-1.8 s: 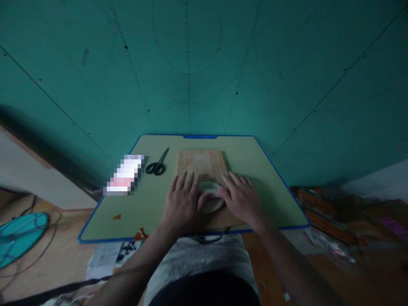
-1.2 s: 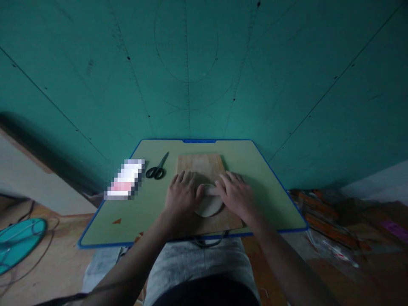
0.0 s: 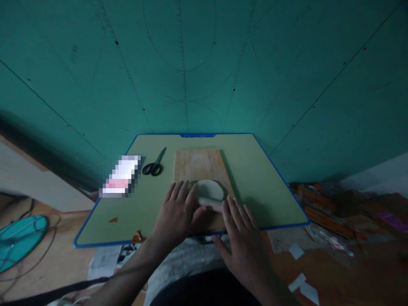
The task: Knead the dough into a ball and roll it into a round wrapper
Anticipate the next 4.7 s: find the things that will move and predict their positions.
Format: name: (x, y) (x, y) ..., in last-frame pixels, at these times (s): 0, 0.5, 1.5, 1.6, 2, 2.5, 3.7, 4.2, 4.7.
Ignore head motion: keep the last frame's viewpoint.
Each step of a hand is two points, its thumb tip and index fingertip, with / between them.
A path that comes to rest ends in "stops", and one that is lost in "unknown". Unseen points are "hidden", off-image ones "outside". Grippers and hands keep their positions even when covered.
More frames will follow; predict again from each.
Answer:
wooden rolling pin: (208, 204) (210, 181) (235, 166) (234, 166) (219, 181) (205, 203) (212, 196) (209, 199) (202, 202)
flat round piece of white dough: (208, 194) (207, 195) (198, 202) (197, 203) (199, 201) (203, 200) (202, 203) (201, 203) (203, 200)
left hand: (205, 207)/(198, 186) (216, 165)/(212, 158) (205, 215)/(204, 198) (206, 218)/(205, 198) (185, 192)/(184, 177) (197, 189)/(198, 175) (212, 176)/(215, 167) (208, 180)/(209, 170) (200, 188)/(202, 172)
right hand: (215, 230)/(222, 199) (220, 182)/(224, 170) (243, 183)/(240, 185) (242, 184)/(240, 185) (231, 195)/(230, 190) (215, 215)/(214, 193) (218, 211)/(222, 191) (213, 219)/(220, 192) (200, 237)/(206, 201)

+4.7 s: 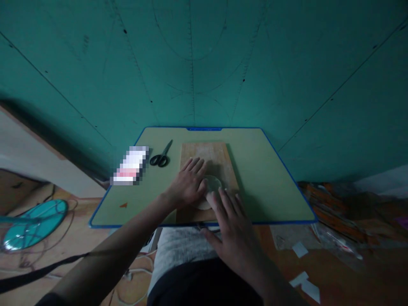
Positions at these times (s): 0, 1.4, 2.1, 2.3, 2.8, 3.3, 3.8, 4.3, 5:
wooden rolling pin: (207, 194) (210, 192) (208, 192) (202, 198) (203, 193) (207, 193) (235, 179) (212, 191) (208, 185)
left hand: (205, 180)/(208, 165) (217, 173)/(218, 159) (226, 166)/(220, 160) (215, 172)/(211, 159) (209, 167)/(207, 170) (206, 168)/(208, 162) (206, 206)/(203, 179) (190, 179)/(191, 164) (199, 173)/(201, 165)
right hand: (204, 226)/(211, 193) (210, 234)/(202, 211) (204, 239)/(195, 232) (191, 251)/(186, 242) (211, 225)/(197, 204) (217, 211)/(211, 195) (244, 203)/(241, 191) (232, 200)/(221, 187) (217, 170)/(220, 166)

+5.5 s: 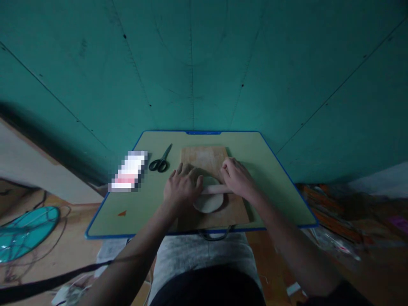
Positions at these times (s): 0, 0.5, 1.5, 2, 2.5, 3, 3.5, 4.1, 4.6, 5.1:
left hand: (201, 178)/(200, 174) (198, 179)/(199, 176) (195, 179)/(195, 174) (196, 178)/(194, 175) (197, 181)/(194, 175) (198, 180)/(195, 176) (199, 179)/(196, 176) (200, 182)/(195, 177) (198, 182)/(193, 183) (189, 177)/(186, 183)
right hand: (223, 171)/(220, 172) (221, 170)/(220, 175) (216, 171)/(217, 172) (215, 173)/(215, 172) (212, 178)/(212, 171) (212, 178)/(212, 170) (214, 176)/(213, 171) (217, 179)/(217, 176) (221, 179)/(222, 185) (222, 177)/(224, 183)

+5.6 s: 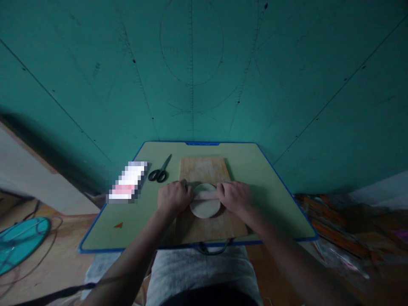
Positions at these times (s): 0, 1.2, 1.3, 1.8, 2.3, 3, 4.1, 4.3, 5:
left hand: (188, 186)/(184, 192) (190, 188)/(189, 181) (191, 184)/(190, 181) (193, 184)/(191, 178) (192, 187)/(190, 178) (195, 192)/(194, 180) (203, 193)/(198, 181) (203, 185)/(195, 178) (197, 193)/(196, 181)
right hand: (220, 186)/(223, 194) (218, 187)/(215, 182) (217, 183)/(215, 178) (215, 182)/(214, 177) (214, 183)/(213, 178) (213, 191)/(211, 182) (215, 191)/(213, 182) (213, 185)/(212, 179) (211, 194)/(210, 182)

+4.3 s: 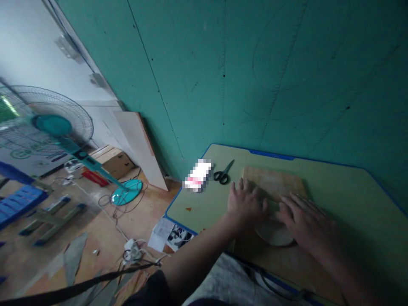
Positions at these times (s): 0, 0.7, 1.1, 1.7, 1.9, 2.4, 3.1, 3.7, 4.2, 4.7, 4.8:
wooden rolling pin: (272, 212) (271, 225) (269, 220) (269, 219) (268, 211) (271, 214) (378, 230) (320, 212) (262, 233) (257, 216) (263, 229)
flat round piece of white dough: (275, 225) (273, 226) (270, 223) (271, 221) (269, 223) (270, 220) (270, 218) (269, 227) stops
left hand: (269, 203)/(258, 191) (261, 209)/(260, 195) (262, 208)/(260, 194) (262, 207)/(259, 196) (263, 196)/(258, 193) (264, 198)/(263, 186) (277, 236)/(270, 210) (242, 223)/(251, 213) (247, 228)/(250, 214) (251, 213)/(244, 196) (258, 233)/(252, 208)
right hand: (282, 208)/(279, 200) (279, 218)/(278, 202) (278, 214)/(277, 200) (275, 214)/(278, 198) (272, 200)/(277, 188) (272, 217)/(274, 213) (398, 241)/(363, 241) (335, 241)/(325, 240) (280, 228)/(273, 214) (262, 191)/(260, 184) (267, 203)/(264, 191)

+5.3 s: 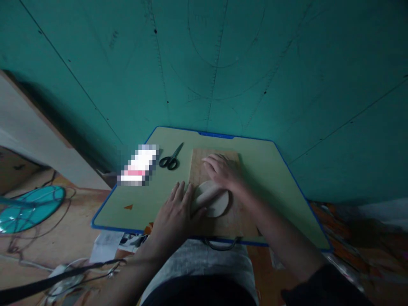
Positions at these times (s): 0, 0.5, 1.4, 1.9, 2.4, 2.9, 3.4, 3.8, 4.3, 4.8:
wooden rolling pin: (203, 197) (203, 192) (202, 191) (200, 187) (203, 203) (190, 186) (212, 201) (213, 176) (216, 201) (212, 174)
left hand: (202, 208)/(194, 187) (201, 202)/(192, 181) (196, 185)/(192, 179) (195, 180)/(188, 176) (202, 215)/(197, 194) (183, 183)/(176, 177) (207, 201)/(203, 182) (212, 161)/(208, 159) (211, 208)/(207, 187) (212, 162)/(205, 156)
right hand: (206, 164)/(201, 163) (207, 159)/(203, 159) (213, 171)/(209, 166) (203, 163)/(200, 159) (210, 189)/(206, 178) (190, 161)/(187, 158) (218, 217)/(221, 190) (219, 166)/(224, 157) (221, 213)/(226, 189) (219, 160)/(225, 149)

